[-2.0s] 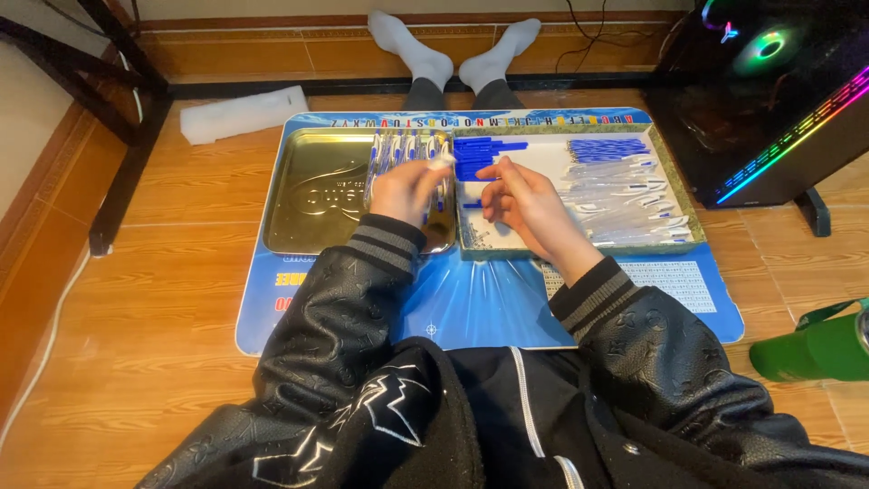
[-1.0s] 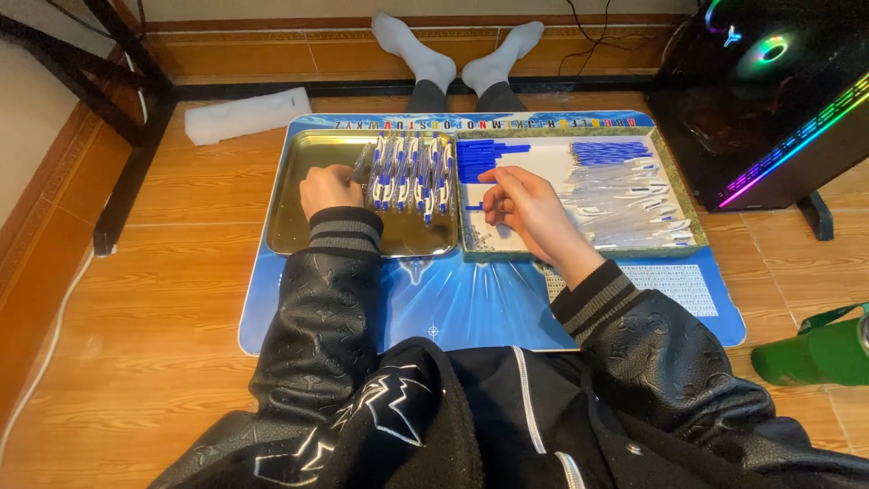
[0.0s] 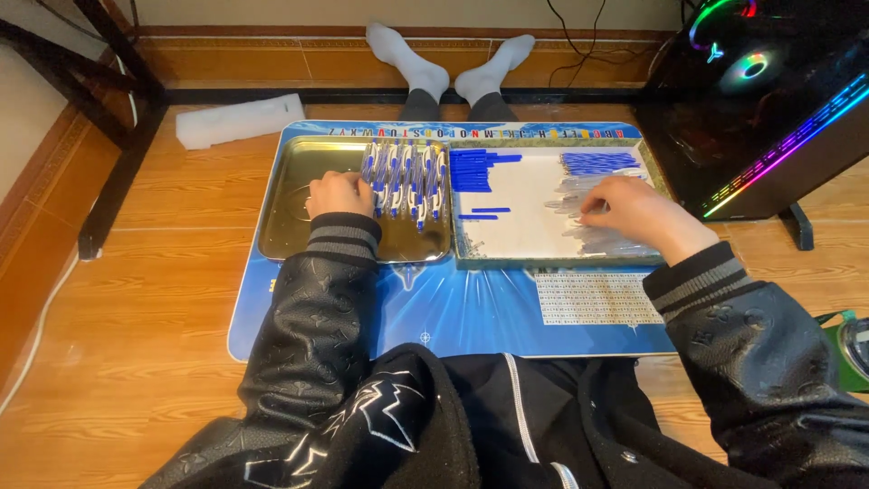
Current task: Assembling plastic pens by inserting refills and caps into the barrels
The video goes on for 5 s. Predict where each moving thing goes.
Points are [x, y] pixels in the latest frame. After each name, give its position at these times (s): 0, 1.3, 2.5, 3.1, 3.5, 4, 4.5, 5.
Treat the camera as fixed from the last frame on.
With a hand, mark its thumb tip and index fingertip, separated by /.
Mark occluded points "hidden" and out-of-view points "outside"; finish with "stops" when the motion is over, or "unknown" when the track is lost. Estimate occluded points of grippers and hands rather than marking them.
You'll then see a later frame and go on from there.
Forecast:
clear pen barrel with white clip: [595, 217] [590, 190] [367, 160] [429, 176] [432, 183] [436, 196] [438, 204] [441, 205]
left hand: [361, 185]/[360, 183] [373, 161]/[374, 161] [347, 138]/[374, 146] [438, 182]/[440, 167] [443, 189]/[445, 176] [444, 196]/[464, 180] [454, 204]/[460, 198] [458, 205]/[460, 199]
right hand: [585, 220]/[586, 214] [585, 211]/[589, 205] [469, 245]/[469, 228] [469, 258]/[469, 244] [478, 260]/[473, 247] [481, 233]/[476, 225] [473, 201]/[471, 188] [468, 195]/[463, 186]

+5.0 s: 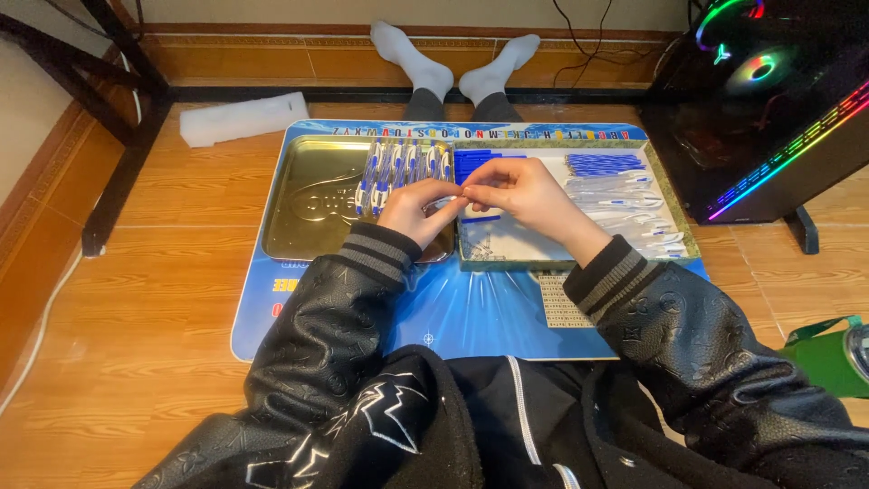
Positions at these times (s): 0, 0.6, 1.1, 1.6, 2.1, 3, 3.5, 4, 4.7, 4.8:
thin blue ink refill: hidden hidden [581, 162] [587, 158] [478, 192] [475, 194] hidden hidden hidden hidden
blue plastic pen cap: [481, 219] [481, 219] [481, 219] [481, 219] [481, 219] [481, 219] [481, 219] [482, 203] [483, 181] [482, 181]
blue plastic pen cap: [482, 206] [482, 206] [482, 206] [482, 206] [482, 206] [482, 206] [491, 207] [481, 208] [500, 209] [500, 209]
right hand: [470, 192]/[465, 183] [555, 155]/[557, 149] [580, 174]/[583, 165] [584, 163]/[583, 160] [497, 195]/[490, 198] [489, 177]/[479, 163] [489, 226]/[489, 206] [497, 214]/[496, 207] [484, 190]/[478, 180] [485, 189]/[479, 179]

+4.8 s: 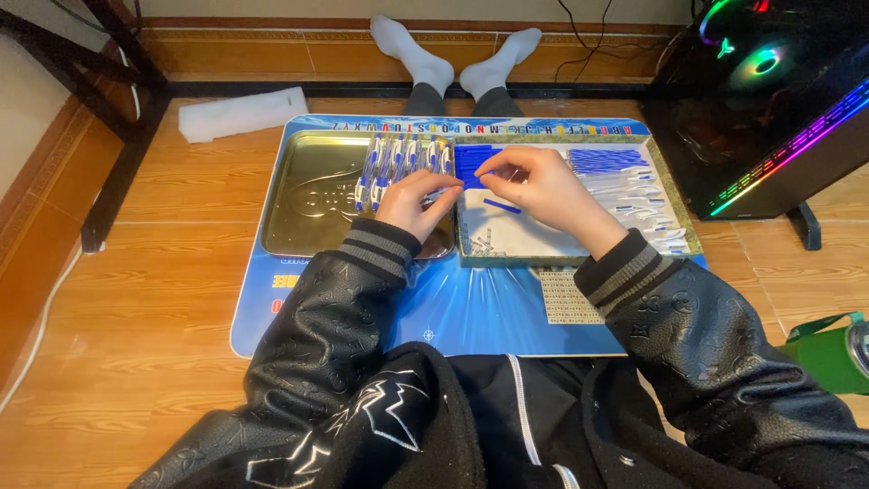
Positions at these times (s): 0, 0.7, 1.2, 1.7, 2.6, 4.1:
clear pen barrel with white clip: [437, 193] [435, 194] [451, 197] [457, 200] [349, 151] [361, 155]
blue plastic pen cap: [483, 175] [472, 175] [471, 190] hidden hidden hidden
left hand: [456, 192]/[460, 184] [456, 188]/[460, 180] [466, 201]/[466, 192] [472, 207]/[470, 193] [348, 164]/[341, 149] [376, 159]/[367, 170]
right hand: [487, 184]/[480, 174] [490, 167]/[478, 163] [473, 191]/[469, 181] [472, 198]/[470, 185] [505, 185]/[493, 191] [569, 221]/[569, 215]

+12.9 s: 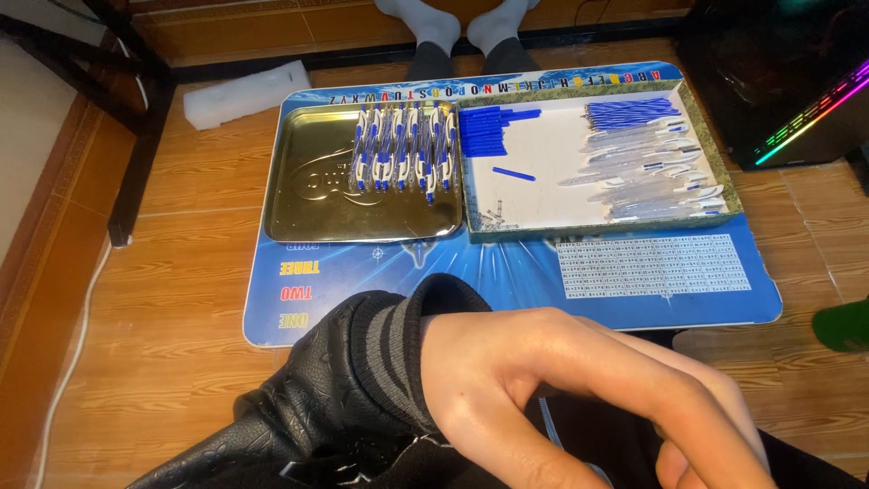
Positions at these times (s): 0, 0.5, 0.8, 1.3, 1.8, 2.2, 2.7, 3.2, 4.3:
clear pen barrel with white clip: hidden hidden hidden hidden hidden [613, 179] [546, 111] [432, 134] [454, 169]
left hand: [667, 397]/[773, 345] [488, 152]/[515, 128] [415, 139]/[415, 124] [429, 165]/[429, 146] [432, 166]/[433, 151] [431, 167]/[430, 148] [500, 155]/[514, 144] [394, 108]/[407, 104] [479, 159]/[480, 139]

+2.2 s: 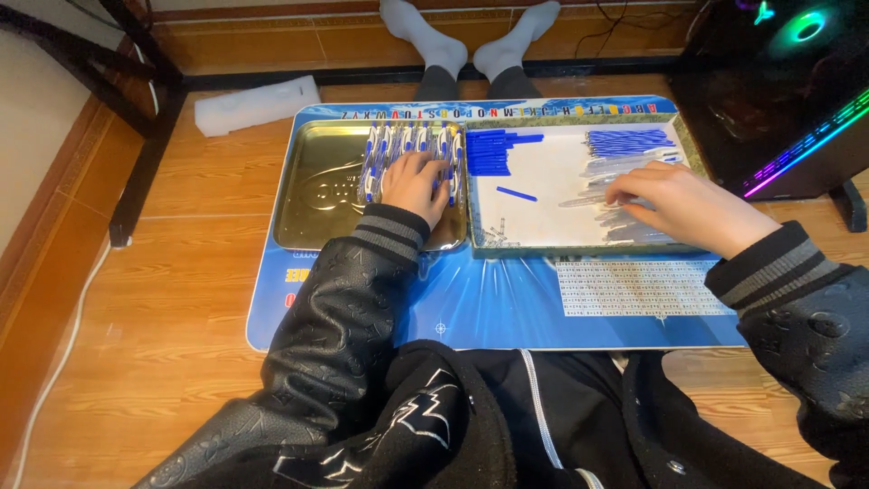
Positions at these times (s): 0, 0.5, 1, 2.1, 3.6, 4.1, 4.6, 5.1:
clear pen barrel with white clip: [618, 204] [562, 138] [450, 154] [468, 187] [486, 190] [492, 181] [471, 172] [474, 173]
left hand: [443, 185]/[443, 166] [515, 177]/[528, 167] [416, 128]/[427, 125] [492, 179]/[494, 160] [498, 194]/[498, 183] [497, 189]/[497, 178] [484, 172]/[487, 164] [486, 175]/[485, 167]
right hand: [629, 209]/[617, 199] [597, 122]/[606, 80] [512, 246]/[508, 223] [510, 231]/[509, 229] [511, 192]/[505, 185] [505, 179]/[503, 165] [534, 215]/[535, 203] [516, 210]/[522, 196]

